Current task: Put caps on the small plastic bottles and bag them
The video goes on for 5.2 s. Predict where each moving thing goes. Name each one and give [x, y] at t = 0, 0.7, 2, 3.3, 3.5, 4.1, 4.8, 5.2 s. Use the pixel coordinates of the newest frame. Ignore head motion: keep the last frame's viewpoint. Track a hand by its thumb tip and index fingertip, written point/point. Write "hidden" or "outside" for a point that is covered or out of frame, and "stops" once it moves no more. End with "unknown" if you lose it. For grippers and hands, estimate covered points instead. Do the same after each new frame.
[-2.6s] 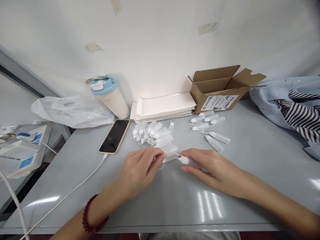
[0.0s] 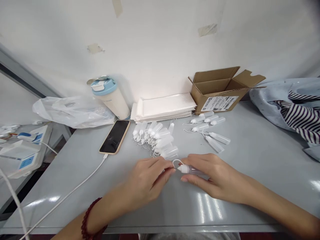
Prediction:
small translucent needle-tip bottle: [192, 170] [187, 166] [182, 159] hidden hidden hidden hidden hidden
small translucent needle-tip bottle: [214, 144] [214, 144] [214, 144] [200, 149] [195, 157] [192, 167] stops
left hand: [171, 170]/[174, 170] [168, 169]/[173, 173] [162, 162]/[165, 167] [154, 148]/[156, 145] [162, 156]/[166, 145] [166, 160]/[169, 162] [166, 160]/[170, 162] [167, 163]/[171, 167]
right hand: [184, 177]/[183, 172] [189, 171]/[181, 163] [185, 166]/[179, 150] [197, 149]/[197, 152] [194, 159]/[189, 159] [192, 169]/[187, 170] [192, 173]/[185, 171] [192, 172]/[187, 171]

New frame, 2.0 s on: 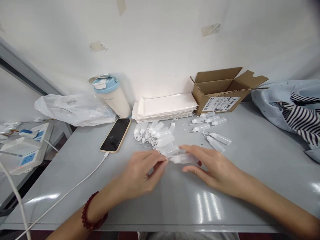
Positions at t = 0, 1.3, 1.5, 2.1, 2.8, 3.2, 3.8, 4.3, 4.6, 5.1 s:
small translucent needle-tip bottle: [215, 144] [202, 149] [197, 157] [194, 167] [193, 170] [194, 168] [193, 168] [194, 165] stops
left hand: [163, 161]/[166, 166] [155, 148]/[157, 145] [163, 156]/[167, 144] [167, 160]/[170, 162] [167, 160]/[171, 162] [168, 162]/[172, 167] [171, 168]/[174, 173] [169, 162]/[173, 167] stops
right hand: [186, 166]/[180, 150] [198, 149]/[198, 152] [195, 159]/[190, 159] [193, 169]/[188, 170] [193, 173]/[186, 170] [193, 171]/[188, 170] [193, 171]/[188, 171] [193, 169]/[186, 167] stops

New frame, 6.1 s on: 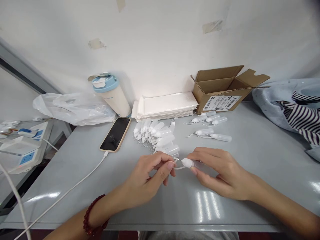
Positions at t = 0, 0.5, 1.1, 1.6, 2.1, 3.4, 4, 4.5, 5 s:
small translucent needle-tip bottle: [195, 165] [194, 165] [194, 167] [194, 170] [194, 178] [198, 176] stops
left hand: [171, 163]/[175, 170] [170, 165]/[175, 165] [174, 164]/[177, 173] [174, 164]/[175, 176] [175, 170]/[172, 181] [175, 169]/[170, 179] [177, 169]/[172, 178] [177, 171]/[171, 179] [174, 172]/[173, 181]
right hand: [193, 168]/[186, 166] [194, 168]/[186, 165] [194, 171]/[185, 168] [194, 174]/[186, 172] [196, 180]/[185, 179] [198, 178]/[188, 176] [197, 176]/[187, 174] [197, 176]/[188, 173] [198, 178]/[190, 177]

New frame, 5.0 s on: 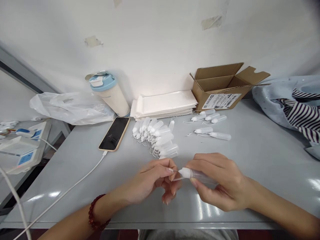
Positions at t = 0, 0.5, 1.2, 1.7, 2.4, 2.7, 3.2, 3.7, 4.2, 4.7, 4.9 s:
small translucent needle-tip bottle: [195, 175] [194, 176] [194, 170] [189, 170] [190, 167] [187, 165] [140, 120] [140, 121] hidden hidden hidden
small translucent needle-tip bottle: [204, 130] [204, 130] [204, 130] [204, 130] [204, 130] [204, 130] [203, 131] [202, 132] [189, 149] [190, 152] [191, 154]
left hand: [173, 171]/[171, 180] [172, 172]/[171, 181] [170, 165]/[175, 167] [173, 165]/[176, 173] [171, 163]/[174, 168] [167, 162]/[173, 166] [131, 126]/[132, 132] [134, 130]/[137, 130] [166, 158]/[171, 153] [163, 159]/[169, 157] [164, 159]/[170, 160]
right hand: [196, 177]/[188, 176] [193, 178]/[184, 178] [193, 171]/[186, 167] [190, 173]/[181, 170] [190, 171]/[182, 166] [186, 170]/[178, 160] [205, 132]/[197, 123] [204, 134]/[195, 133] [191, 153]/[180, 145] [192, 157]/[179, 147] [193, 158]/[178, 149]

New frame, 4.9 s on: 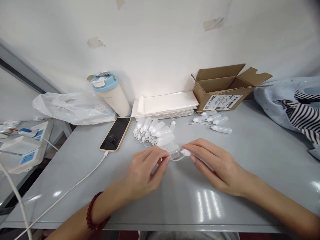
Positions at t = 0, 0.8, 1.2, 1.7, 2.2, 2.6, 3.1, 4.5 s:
small translucent needle-tip bottle: [194, 155] [192, 161] [192, 161] [191, 164] [190, 162] [189, 164] stops
left hand: [165, 160]/[171, 161] [169, 163]/[177, 164] [169, 163]/[176, 165] [169, 165]/[176, 165] [168, 163]/[176, 156] [169, 163]/[174, 166] [170, 165]/[176, 162] [172, 166]/[175, 173]
right hand: [195, 160]/[180, 149] [195, 165]/[178, 159] [194, 166]/[179, 159] [193, 168]/[177, 160] [192, 168]/[176, 161] stops

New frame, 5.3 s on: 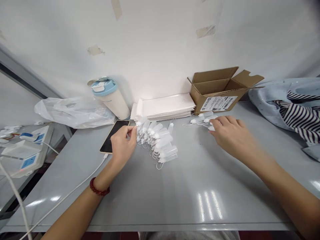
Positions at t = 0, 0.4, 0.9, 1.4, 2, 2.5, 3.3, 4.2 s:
small translucent needle-tip bottle: [217, 129] [209, 133] [195, 140] [189, 148] [187, 156] [187, 158] [187, 162] [188, 161]
left hand: [136, 128]/[136, 132] [136, 128]/[135, 132] [154, 145]/[156, 146] [161, 155]/[165, 155] [167, 163]/[173, 163] [167, 164]/[173, 163] [169, 168]/[175, 169] [169, 167]/[173, 165]

